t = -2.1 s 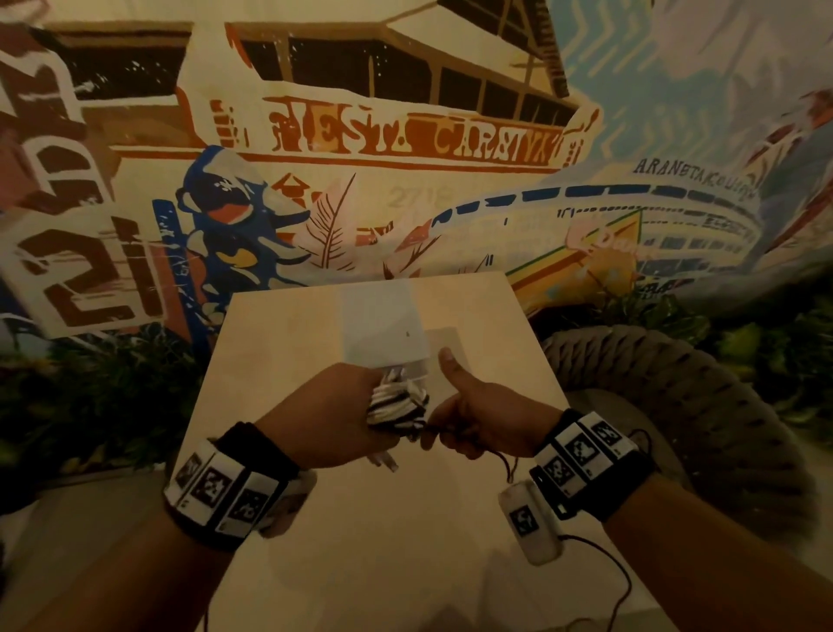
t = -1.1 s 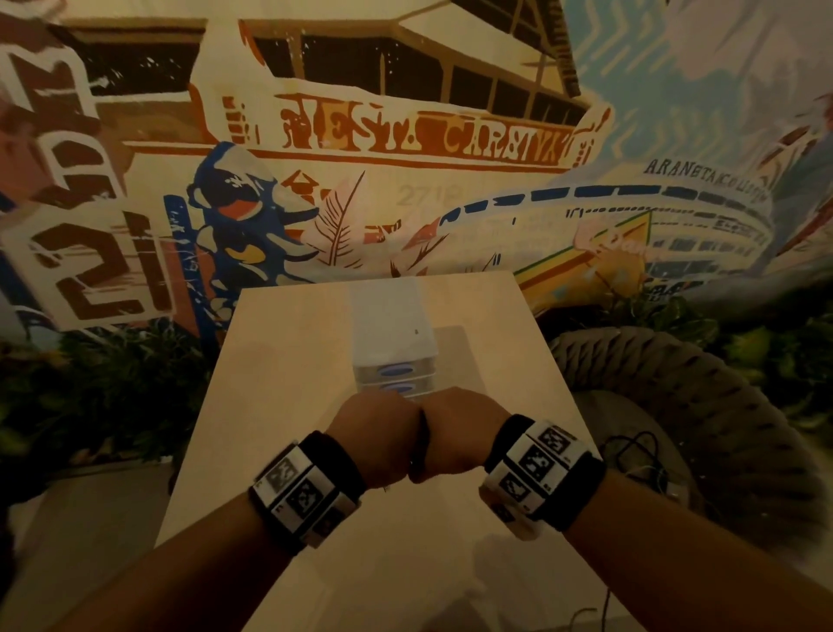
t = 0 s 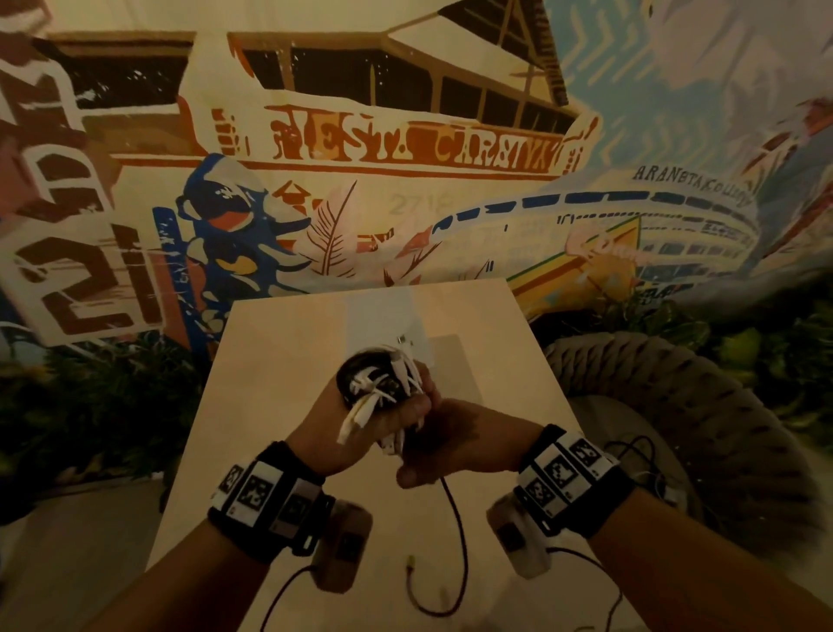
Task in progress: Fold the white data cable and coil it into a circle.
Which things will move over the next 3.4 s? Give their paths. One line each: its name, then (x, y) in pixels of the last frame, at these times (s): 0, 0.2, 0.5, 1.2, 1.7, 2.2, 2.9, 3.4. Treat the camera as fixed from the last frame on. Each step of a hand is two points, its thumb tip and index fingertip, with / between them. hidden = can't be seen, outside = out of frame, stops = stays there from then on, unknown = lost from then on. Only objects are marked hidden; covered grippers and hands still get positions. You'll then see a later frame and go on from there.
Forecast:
bundle of coiled black and white cables: (380, 388) (367, 378) (412, 417) (414, 426) (409, 424) (420, 430) (416, 430) (401, 392)
left hand: (421, 391)/(423, 389) (402, 390)/(405, 379) (410, 416)/(408, 405) (418, 439)/(421, 399) (419, 446)/(420, 401) (427, 466)/(422, 430) (422, 473)/(436, 401) (427, 393)/(404, 356)
right hand: (402, 470)/(391, 453) (417, 438)/(416, 454) (434, 385)/(446, 419) (397, 474)/(412, 460) (404, 450)/(418, 455) (420, 458)/(430, 461) (410, 459)/(432, 473) (396, 407)/(397, 439)

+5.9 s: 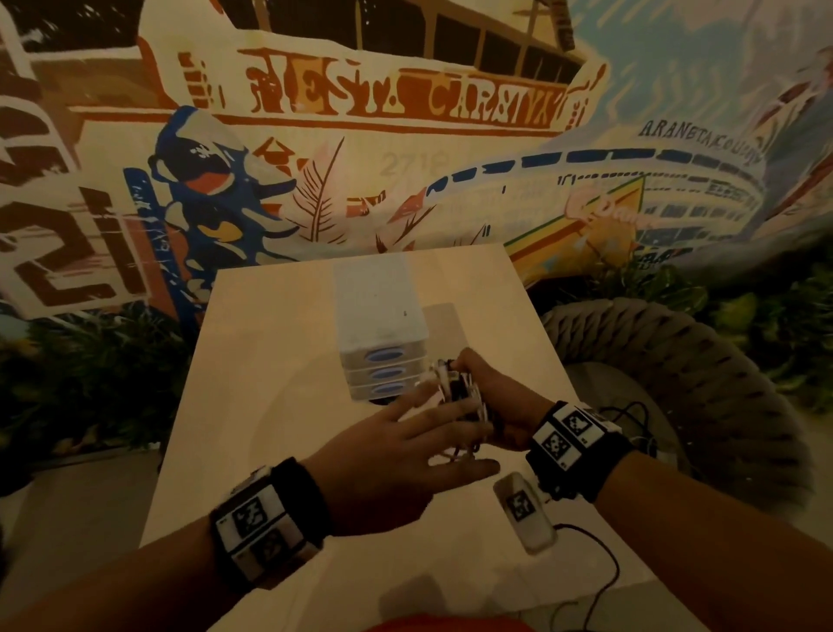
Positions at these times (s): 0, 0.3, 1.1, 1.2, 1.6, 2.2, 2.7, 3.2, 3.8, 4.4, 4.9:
bundle of coiled black and white cables: (458, 401) (455, 393) (404, 386) (403, 380) (376, 373) (373, 384) (372, 387) (368, 404) (389, 380) (407, 422) (406, 430)
left hand: (436, 481)/(492, 454) (435, 427)/(406, 364) (443, 410)/(444, 399) (439, 404)/(441, 395) (409, 384)/(418, 371) (405, 391)/(405, 379) (411, 398)/(412, 372) (387, 429)/(402, 412) (418, 407)/(404, 374) (421, 464)/(411, 452) (406, 487)/(416, 472)
right hand: (448, 357)/(439, 387) (456, 342)/(436, 376) (400, 361)/(389, 341) (407, 360)/(397, 332) (408, 461)/(398, 450) (434, 407)/(431, 403) (410, 405)/(417, 393) (380, 430)/(390, 350) (412, 441)/(403, 362) (416, 382)/(421, 325) (393, 447)/(391, 398)

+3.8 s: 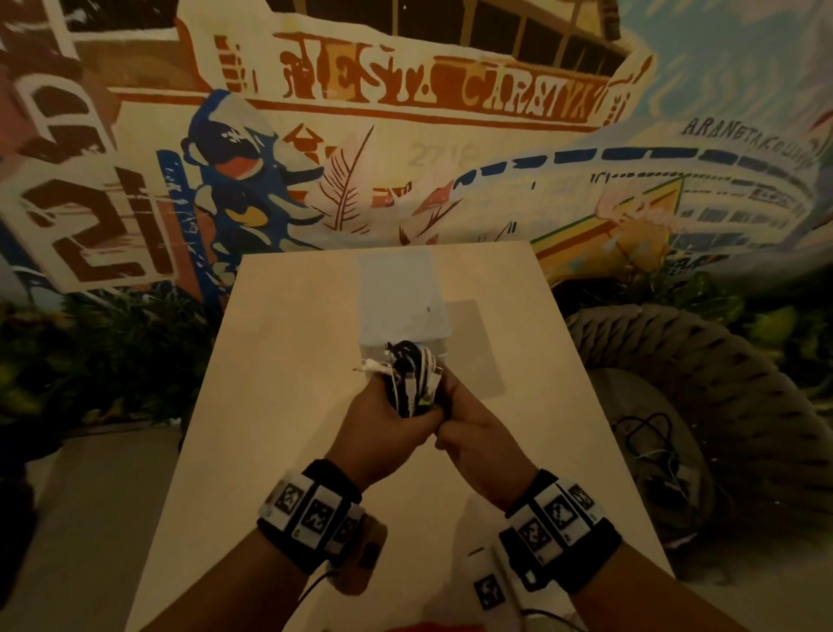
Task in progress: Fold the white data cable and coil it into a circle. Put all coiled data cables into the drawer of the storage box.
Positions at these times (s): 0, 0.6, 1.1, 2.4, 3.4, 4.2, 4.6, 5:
bundle of coiled black and white cables: (411, 378) (428, 421) (429, 431) (426, 413) (405, 371) (397, 378) (389, 342) (386, 301)
left hand: (441, 407)/(427, 372) (440, 466)/(430, 453) (426, 489)/(436, 475) (451, 433)/(455, 426) (433, 386)/(440, 373) (430, 389)/(425, 361) (409, 367)/(407, 329) (391, 322)/(377, 302)
right hand: (432, 441)/(426, 360) (442, 383)/(449, 325) (415, 448)/(415, 397) (435, 404)/(434, 341) (451, 411)/(456, 389) (423, 409)/(434, 406) (405, 403)/(419, 383) (429, 399)/(416, 399)

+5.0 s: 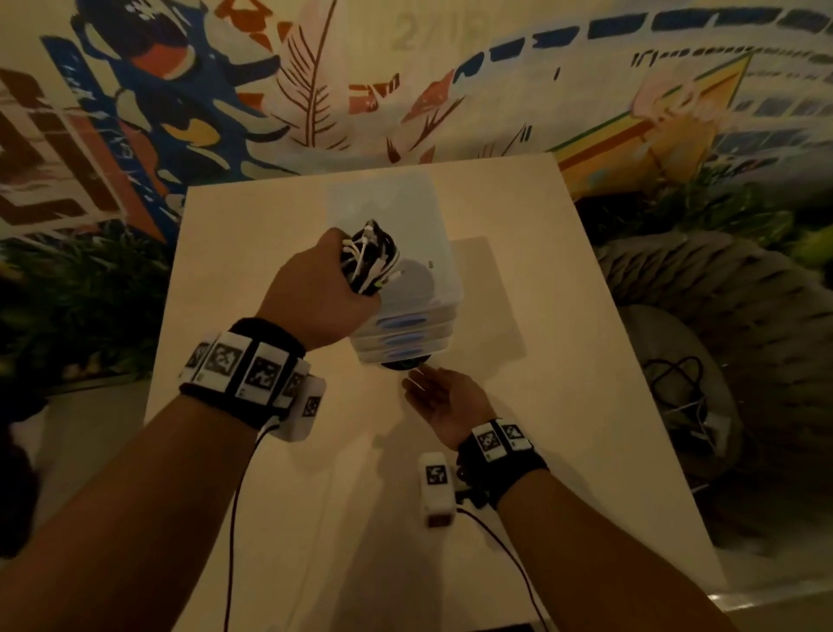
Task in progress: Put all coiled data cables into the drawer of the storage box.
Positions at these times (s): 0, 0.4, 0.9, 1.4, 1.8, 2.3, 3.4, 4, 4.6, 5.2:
bundle of coiled black and white cables: (370, 259) (381, 265) (389, 282) (456, 406) (466, 403) (435, 404) (401, 391) (410, 390) stops
clear plastic drawer with blue handle: (405, 356) (403, 354) (417, 401) (437, 420) (447, 422) (419, 420) (419, 420) (419, 420) (427, 407) (412, 386)
left hand: (379, 290)/(357, 261) (377, 295)/(356, 268) (393, 305)/(368, 266) (428, 403)/(442, 375) (434, 404)/(454, 378) (431, 429)/(450, 354) (387, 418)/(387, 404) (323, 261)/(306, 251) (365, 273)/(336, 248) (363, 279)/(335, 250)
right hand: (433, 373)/(417, 371) (413, 352)/(405, 344) (439, 444)/(427, 435) (460, 450)/(440, 439) (459, 448)/(443, 442) (427, 414)/(421, 388) (400, 413)/(394, 370) (473, 395)/(468, 391) (449, 445)/(440, 439) (431, 405)/(417, 423)

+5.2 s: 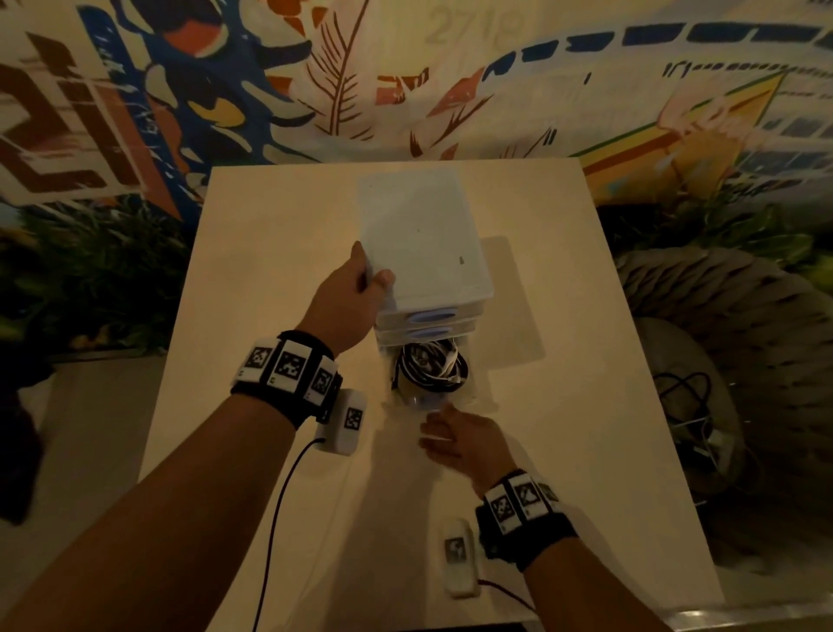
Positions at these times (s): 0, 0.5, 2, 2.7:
bundle of coiled black and white cables: (431, 365) (418, 358) (430, 347) hidden
clear plastic drawer with blue handle: (432, 381) (423, 377) (431, 356) (435, 338)
right hand: (444, 401)/(429, 417) (416, 392)/(407, 355) (446, 367)/(437, 359) (439, 349)/(432, 341)

